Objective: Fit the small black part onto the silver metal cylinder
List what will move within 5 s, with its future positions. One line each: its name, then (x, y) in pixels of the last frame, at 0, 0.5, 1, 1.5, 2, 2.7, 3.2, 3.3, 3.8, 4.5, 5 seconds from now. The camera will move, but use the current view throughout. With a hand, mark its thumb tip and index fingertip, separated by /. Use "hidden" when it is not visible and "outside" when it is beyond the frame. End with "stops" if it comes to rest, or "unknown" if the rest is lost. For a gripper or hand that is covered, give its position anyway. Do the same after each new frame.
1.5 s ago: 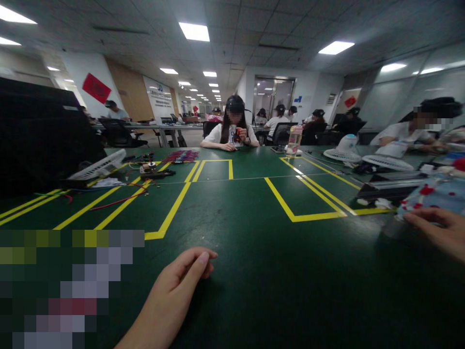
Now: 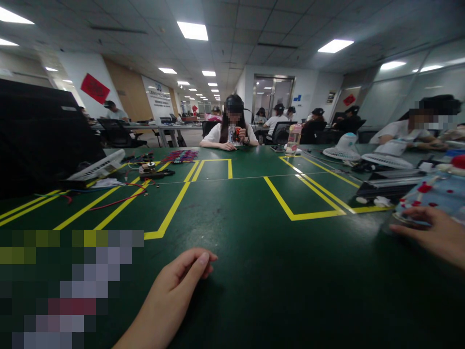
silver metal cylinder: (396, 224) (395, 224) (395, 224) (394, 225) (282, 244) (250, 252) stops
left hand: (210, 253)/(217, 262) (209, 254)/(216, 263) (211, 253)/(217, 262) (211, 255)/(217, 263) (213, 254)/(219, 262) (223, 256)/(227, 255) (247, 250)/(255, 248) (248, 248)/(255, 247) (250, 241)/(255, 246) (238, 242)/(242, 249) (236, 265)/(244, 269)
right hand: (391, 225)/(407, 217) (390, 223)/(406, 217) (390, 223)/(406, 216) (390, 224)/(406, 217) (290, 255)/(287, 231) (255, 266)/(249, 245) (252, 266)/(251, 243) (252, 266)/(251, 243) (252, 266)/(249, 242) (253, 265)/(250, 245) (257, 266)/(252, 244)

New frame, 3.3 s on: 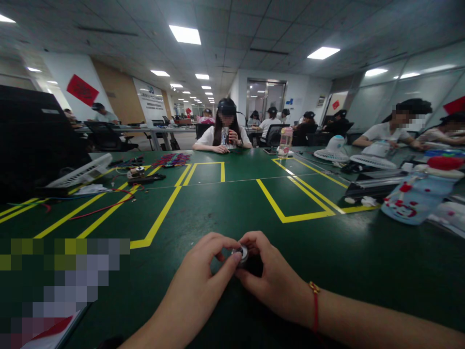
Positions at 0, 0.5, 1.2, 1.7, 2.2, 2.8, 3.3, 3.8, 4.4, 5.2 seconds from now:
silver metal cylinder: (240, 257) (241, 258) (240, 258) (243, 257) (243, 258) (243, 258) (243, 258) (243, 258) (246, 251) (383, 221)
left hand: (236, 254)/(244, 253) (239, 247)/(244, 252) (227, 249)/(231, 255) (226, 271)/(234, 275) (228, 270)/(235, 273) (229, 270)/(235, 273) (229, 272)/(236, 274) (229, 271)/(235, 274) (215, 273)/(222, 267) (195, 265)/(201, 261)
right hand: (242, 272)/(240, 248) (242, 272)/(239, 248) (242, 272)/(240, 251) (247, 271)/(242, 250) (246, 271)/(241, 250) (247, 271)/(241, 250) (246, 272)/(241, 251) (246, 270)/(241, 249) (247, 236)/(244, 245) (382, 220)/(391, 210)

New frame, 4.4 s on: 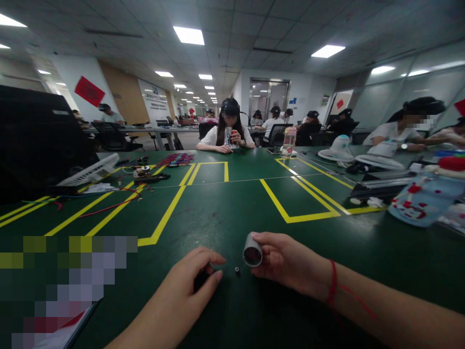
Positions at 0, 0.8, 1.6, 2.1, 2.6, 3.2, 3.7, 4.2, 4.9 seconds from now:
silver metal cylinder: (253, 250) (390, 222) (387, 224) (385, 227) (385, 227) (381, 219) (250, 273) (246, 272) (245, 260)
left hand: (221, 271)/(228, 266) (201, 263)/(206, 260) (200, 263)/(205, 263) (197, 262)/(203, 262) (184, 270)/(192, 273) (188, 275)/(196, 279) (237, 292)/(248, 261) (224, 302)/(248, 268) (242, 253)/(247, 257)
right hand: (252, 236)/(249, 244) (389, 221)/(398, 212) (321, 219)/(318, 216) unknown

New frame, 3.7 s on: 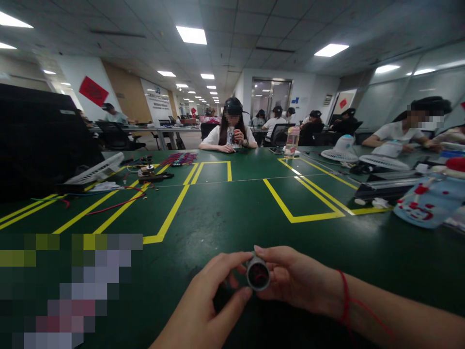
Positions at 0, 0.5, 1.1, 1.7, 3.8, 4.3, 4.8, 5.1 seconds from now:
silver metal cylinder: (258, 271) (254, 270) (252, 258) (253, 258) (393, 228) (393, 228) (393, 228) (358, 234)
left hand: (243, 290)/(254, 259) (230, 299)/(254, 267) (248, 252)/(253, 255) (239, 269)/(245, 271) (195, 269)/(203, 271) stops
right hand: (256, 247)/(248, 265) (257, 273)/(253, 247) (249, 277)/(249, 239) (256, 277)/(248, 245) unknown

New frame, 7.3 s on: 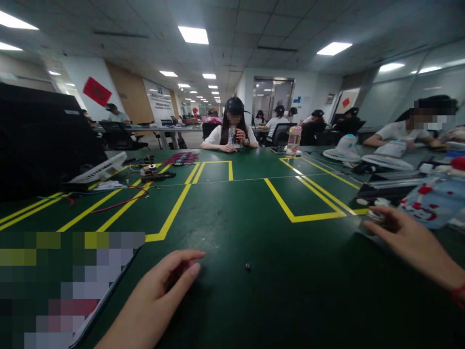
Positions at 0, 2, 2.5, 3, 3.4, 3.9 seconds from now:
silver metal cylinder: (369, 224) (392, 228) (392, 228) (309, 248) (252, 262) (249, 254)
left hand: (201, 261)/(208, 256) (191, 268)/(198, 262) (191, 269)/(198, 263) (196, 268)/(203, 262) (229, 280)/(241, 252) (233, 268)/(245, 251)

